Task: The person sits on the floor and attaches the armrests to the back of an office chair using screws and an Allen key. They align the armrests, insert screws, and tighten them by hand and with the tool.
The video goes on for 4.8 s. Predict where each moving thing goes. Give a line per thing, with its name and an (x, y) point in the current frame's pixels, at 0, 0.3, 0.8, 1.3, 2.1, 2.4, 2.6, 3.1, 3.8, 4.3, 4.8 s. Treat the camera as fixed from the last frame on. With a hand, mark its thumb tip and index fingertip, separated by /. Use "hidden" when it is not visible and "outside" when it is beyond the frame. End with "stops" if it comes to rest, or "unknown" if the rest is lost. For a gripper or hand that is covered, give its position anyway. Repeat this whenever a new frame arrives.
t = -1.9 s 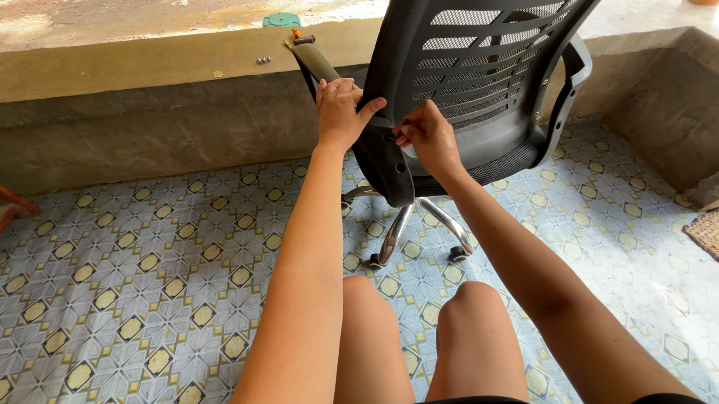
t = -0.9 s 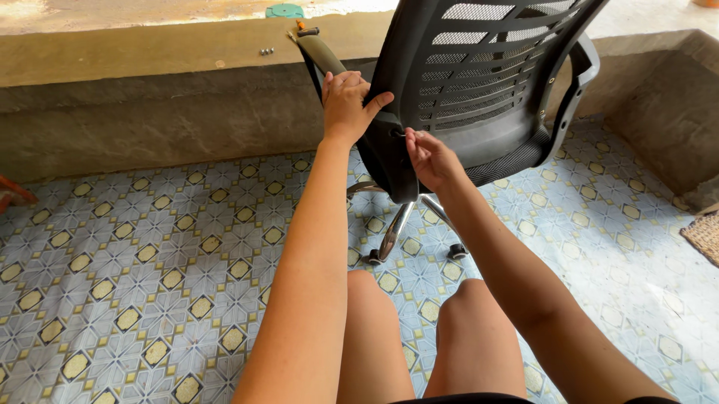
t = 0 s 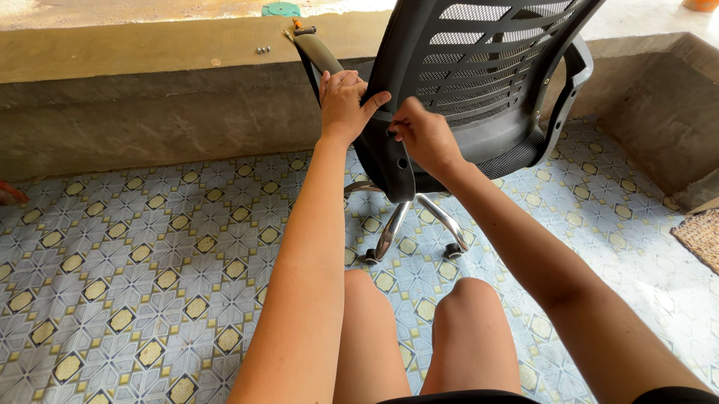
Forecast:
small metal Allen key: (394, 126) (392, 127) (406, 133) (394, 127) (406, 134) (401, 125) (395, 125) (396, 126) (397, 122) (405, 132) (389, 128)
right hand: (397, 124)/(399, 119) (397, 127)/(399, 124) (421, 133)/(425, 131) (398, 127)/(401, 121) (420, 132)/(426, 128) (409, 123)/(414, 118) (401, 122)/(406, 119) (403, 124)/(405, 119) (401, 120)/(402, 112) (417, 129)/(423, 125) (396, 130)/(396, 127)

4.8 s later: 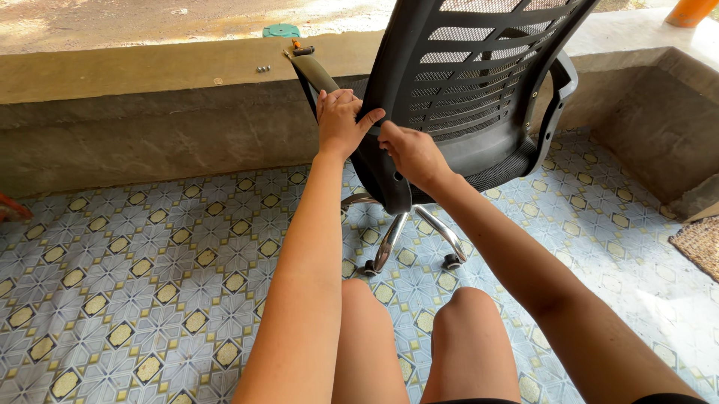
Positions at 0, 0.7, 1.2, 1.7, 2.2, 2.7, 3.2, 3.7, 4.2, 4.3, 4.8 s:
small metal Allen key: (383, 139) (398, 143) (382, 137) (398, 142) (387, 138) (396, 150) (395, 142) (388, 138) (379, 135) (383, 135) (401, 141)
right hand: (390, 142)/(390, 138) (408, 139)/(414, 136) (386, 140)/(386, 136) (410, 139)/(412, 139) (393, 141)/(391, 138) (409, 146)/(409, 145) (403, 139)/(404, 136) (391, 137)/(391, 132) (384, 139)/(382, 132) (389, 136)/(387, 131) (410, 138)/(409, 137)

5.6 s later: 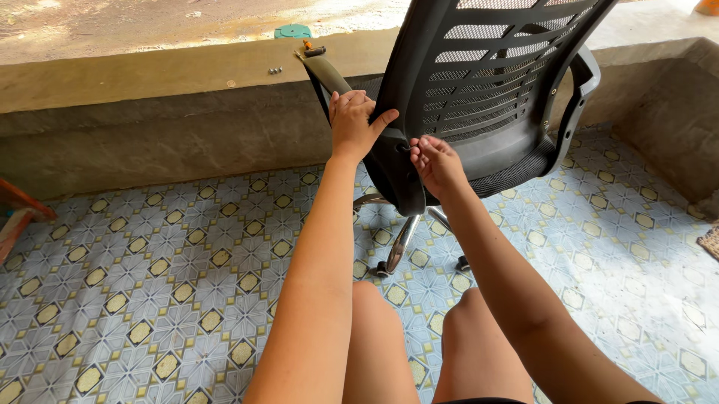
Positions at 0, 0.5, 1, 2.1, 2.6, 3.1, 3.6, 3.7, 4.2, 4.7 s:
small metal Allen key: (410, 147) (404, 140) (409, 138) (411, 148) (412, 144) (406, 144) (395, 137) (393, 136) (390, 142) (390, 144)
right hand: (423, 139)/(422, 138) (408, 137)/(412, 134) (414, 130)/(418, 130) (424, 138)/(420, 155) (422, 136)/(416, 149) (409, 137)/(410, 141) (391, 136)/(402, 137) (391, 138)/(403, 137) (395, 147)/(395, 145) (395, 150)/(392, 146)

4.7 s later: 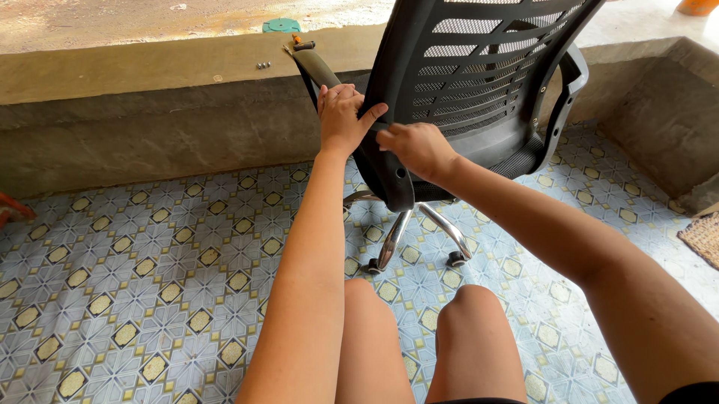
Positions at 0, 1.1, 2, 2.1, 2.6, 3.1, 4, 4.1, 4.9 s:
black mesh office chair: (462, 110) (463, 112) (461, 112) (459, 111) (461, 110) (470, 101) (467, 61) stops
small metal Allen key: (382, 138) (399, 136) (402, 139) (402, 139) (409, 150) (390, 149) (356, 0) outside (336, 21)
left hand: (388, 106)/(369, 108) (387, 108)/(367, 110) (388, 107)/(365, 111) (387, 107)/(366, 110) (385, 106)/(365, 93) (380, 100)/(363, 90) (338, 12)/(341, 15) (334, 8)/(337, 13) (269, 7)/(279, 28)
right hand: (387, 145)/(384, 140) (405, 120)/(402, 124) (415, 130)/(406, 140) (414, 132)/(408, 143) (412, 144)/(411, 156) (389, 143)/(389, 153) outside outside outside/(339, 12)

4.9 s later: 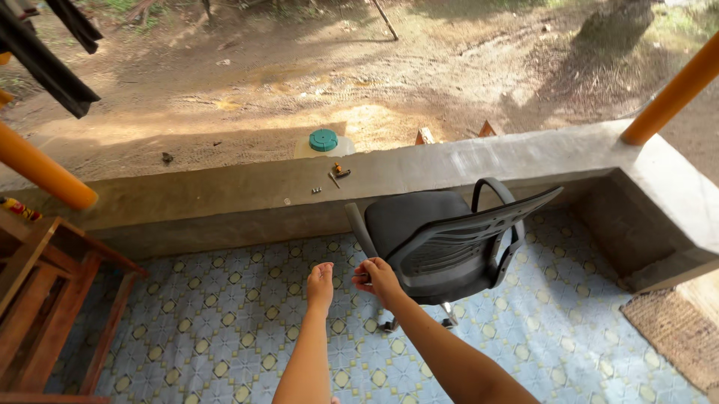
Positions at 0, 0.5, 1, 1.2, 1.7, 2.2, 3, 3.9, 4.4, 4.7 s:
black mesh office chair: (440, 245) (440, 245) (440, 245) (440, 245) (440, 245) (440, 245) (440, 245) (440, 245) (457, 252) (449, 255)
silver screw: (320, 190) (320, 190) (320, 190) (320, 190) (323, 206) (327, 208) (333, 196) (447, 179) (562, 245) (581, 268)
left hand: (328, 264)/(331, 263) (287, 236)/(289, 237) (295, 218)/(297, 219) (296, 212)/(298, 214) (298, 219)/(299, 220) (301, 222)/(302, 224) (305, 209)/(307, 211) (441, 191)/(445, 191) (528, 249)/(516, 223) (539, 264)/(550, 250)
right hand: (367, 262)/(363, 266) (332, 242)/(334, 243) (314, 215)/(317, 215) (320, 210)/(322, 209) (326, 212)/(322, 204) (327, 210)/(327, 208) (329, 197)/(331, 196) (450, 175)/(450, 174) (572, 242)/(572, 242) (588, 270)/(589, 269)

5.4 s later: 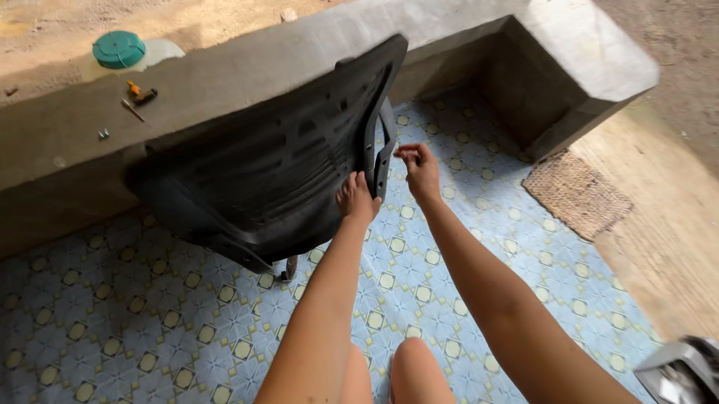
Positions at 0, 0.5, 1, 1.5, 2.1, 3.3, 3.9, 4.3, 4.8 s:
black mesh office chair: (281, 168) (262, 158) (251, 139) (253, 134) (253, 139) (251, 119) (247, 121) (249, 115) (252, 123)
silver screw: (398, 153) (382, 156) (378, 155) (374, 154) (383, 145) hidden hidden hidden hidden
left hand: (378, 197)/(360, 171) (377, 201)/(358, 178) (349, 186)/(326, 171) (367, 191)/(327, 176) (369, 190)/(333, 183) (367, 190)/(339, 180) (364, 201)/(335, 178) (358, 214)/(325, 210) (346, 216)/(328, 211)
right hand: (405, 151)/(402, 150) (388, 155)/(386, 154) (384, 152)/(381, 150) (384, 152)/(380, 151) (394, 145)/(389, 141) (385, 146)/(379, 146) (380, 148)/(374, 147) (384, 152)/(378, 151) (386, 150)/(380, 150)

